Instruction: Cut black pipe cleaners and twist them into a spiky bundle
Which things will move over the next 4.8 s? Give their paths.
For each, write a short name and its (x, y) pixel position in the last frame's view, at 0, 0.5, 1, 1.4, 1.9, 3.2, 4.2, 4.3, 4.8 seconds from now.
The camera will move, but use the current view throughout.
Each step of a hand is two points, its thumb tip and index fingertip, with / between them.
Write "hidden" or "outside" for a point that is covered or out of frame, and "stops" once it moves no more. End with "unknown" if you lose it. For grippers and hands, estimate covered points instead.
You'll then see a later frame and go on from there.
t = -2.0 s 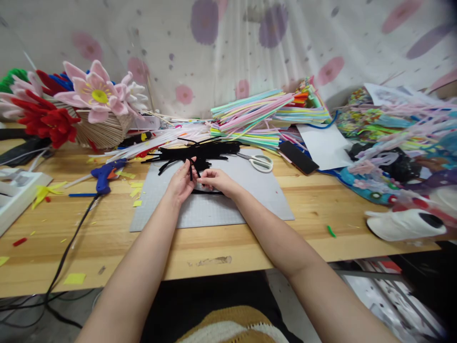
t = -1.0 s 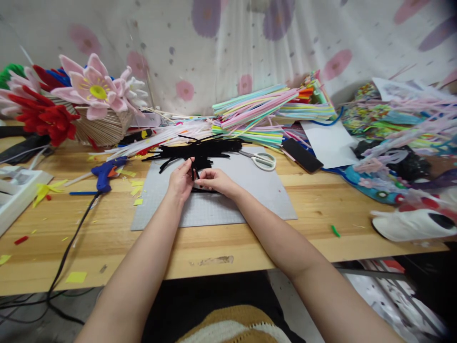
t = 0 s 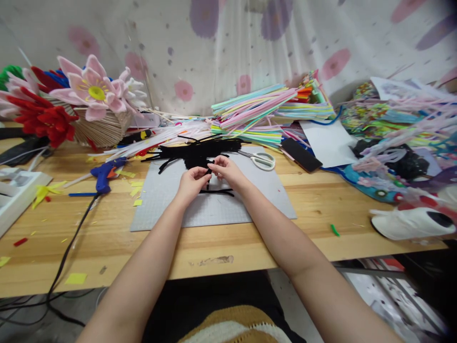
black pipe cleaner bundle: (209, 172) (231, 165) (231, 162) (214, 173) (214, 170) (213, 170) (212, 172) (212, 172) (208, 180)
short black pipe cleaners: (216, 191) (217, 191) (196, 184) (198, 184) (197, 179) (202, 173) (204, 176) (204, 176) hidden
left hand: (214, 177)/(208, 173) (213, 189)/(211, 183) (200, 172)/(199, 171) (205, 174)/(203, 171) (202, 172)/(202, 170) (213, 177)/(209, 173) (206, 167)/(206, 170) (206, 167)/(206, 171) (204, 173)/(200, 164)
right hand: (208, 165)/(215, 165) (228, 156)/(232, 157) (234, 154)/(234, 155) (215, 168)/(215, 163) (217, 165)/(220, 160) (211, 169)/(212, 165) (220, 156)/(218, 164) (220, 155)/(219, 164) (204, 164)/(208, 170)

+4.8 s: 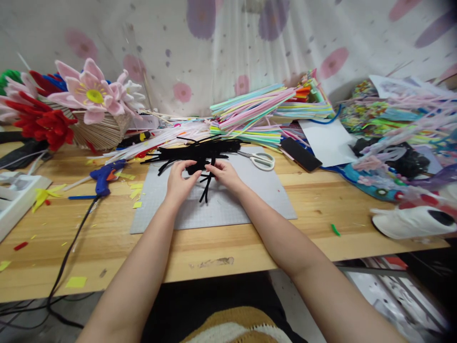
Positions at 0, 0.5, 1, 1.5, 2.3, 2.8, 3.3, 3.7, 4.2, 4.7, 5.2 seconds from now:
black pipe cleaner bundle: (208, 181) (210, 182) (212, 182) (212, 183) (209, 179) (205, 182) (205, 181) (204, 182) (196, 173) (187, 174) (195, 173)
left hand: (204, 174)/(199, 165) (209, 175)/(207, 176) (211, 179)/(208, 176) (211, 180)/(206, 180) (204, 171)/(199, 173) (203, 169)/(198, 170) (204, 167)/(199, 170) (201, 168)/(197, 170) (189, 159)/(189, 162) (171, 157)/(172, 158) (181, 156)/(180, 157)
right hand: (204, 165)/(207, 171) (208, 168)/(211, 168) (210, 171)/(212, 170) (207, 175)/(211, 170) (205, 174)/(208, 169) (206, 178)/(206, 172) (203, 175)/(205, 171) (201, 175)/(204, 173) (196, 175)/(197, 183) (193, 179)/(195, 188) (197, 177)/(192, 170)

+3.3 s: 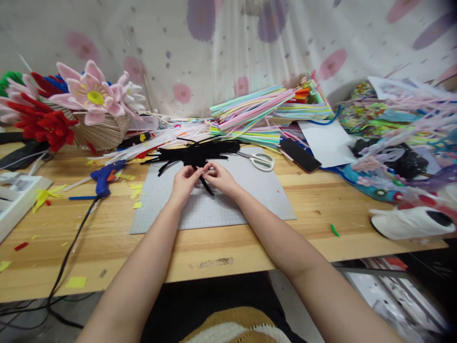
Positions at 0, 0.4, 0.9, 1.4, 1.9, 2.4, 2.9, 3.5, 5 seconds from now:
black pipe cleaner bundle: (204, 182) (203, 182) (196, 174) (187, 175) (194, 174) (197, 178) (187, 178) (187, 173) (200, 183)
left hand: (203, 168)/(199, 170) (201, 169)/(196, 171) (188, 160)/(188, 162) (171, 158)/(172, 159) (181, 157)/(179, 158) (183, 155)/(185, 157) (167, 158)/(168, 161) (166, 148)/(169, 150) (203, 170)/(204, 175)
right hand: (203, 176)/(205, 172) (201, 175)/(203, 174) (196, 175)/(196, 183) (193, 179)/(195, 188) (196, 178)/(191, 171) (193, 177)/(193, 183) (182, 178)/(185, 187) (190, 175)/(191, 184) (209, 161)/(208, 164)

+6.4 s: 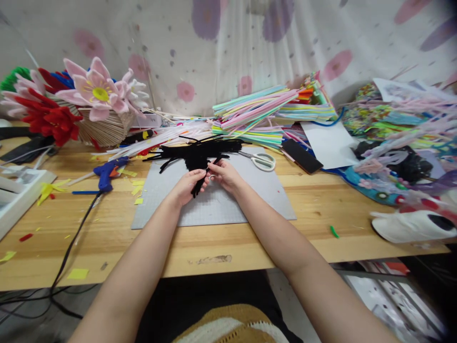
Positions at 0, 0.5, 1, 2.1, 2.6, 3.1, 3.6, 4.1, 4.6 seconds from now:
black pipe cleaner bundle: (201, 179) (197, 179) (198, 180) (202, 179) (204, 181) (207, 169) (201, 175) (204, 168) (207, 174)
left hand: (207, 173)/(209, 175) (202, 171)/(204, 172) (203, 172)/(204, 172) (206, 172)/(208, 173) (210, 172)/(209, 173) (208, 169)/(208, 172) (200, 165)/(198, 167) (192, 159)/(192, 150) (207, 172)/(208, 173)
right hand: (207, 165)/(211, 165) (208, 164)/(206, 164) (202, 169)/(204, 168) (208, 168)/(207, 167) (209, 168)/(211, 170) (209, 165)/(209, 166) (202, 166)/(202, 169) (208, 170)/(207, 176) (210, 165)/(206, 168)

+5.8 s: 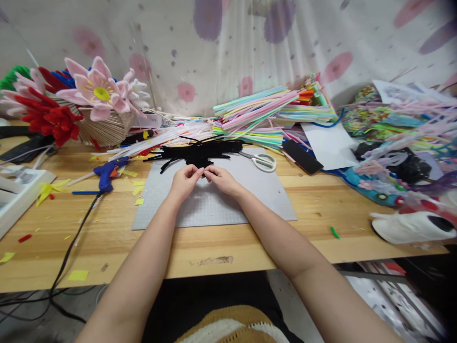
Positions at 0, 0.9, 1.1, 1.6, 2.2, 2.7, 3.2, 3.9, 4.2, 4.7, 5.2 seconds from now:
black pipe cleaner bundle: (203, 172) (202, 171) (200, 171) (206, 174) (208, 180) stops
left hand: (204, 169)/(201, 178) (202, 164)/(196, 172) (195, 162)/(190, 170) (208, 168)/(206, 171) (210, 177)/(208, 176) (210, 176)/(208, 176) (212, 177)/(208, 178) (212, 180)/(212, 181) (212, 182)/(211, 182) (212, 178)/(210, 180) (212, 174)/(213, 180)

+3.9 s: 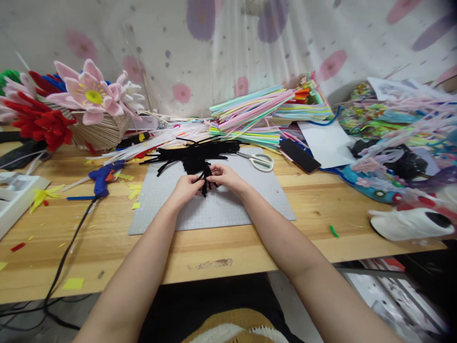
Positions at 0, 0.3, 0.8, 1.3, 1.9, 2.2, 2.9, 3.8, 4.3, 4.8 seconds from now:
black pipe cleaner bundle: (206, 181) (206, 181) (207, 180) (206, 182) (206, 176) (208, 179) (209, 179) (208, 180) (207, 175) (211, 174)
left hand: (209, 182)/(210, 183) (210, 183)/(208, 184) (209, 180)/(207, 182) (209, 176)/(210, 182) (208, 171)/(210, 172) (211, 175)/(211, 177) (211, 179)/(210, 180) (213, 181)/(214, 182) (214, 181)/(213, 185) (216, 183)/(219, 186)
right hand: (206, 180)/(207, 174) (206, 179)/(207, 174) (208, 179)/(207, 173) (206, 175)/(207, 177) (208, 168)/(212, 169) (205, 171)/(210, 172) (204, 171)/(213, 175) (203, 175)/(208, 179) (205, 171)/(203, 174) (211, 160)/(206, 163)

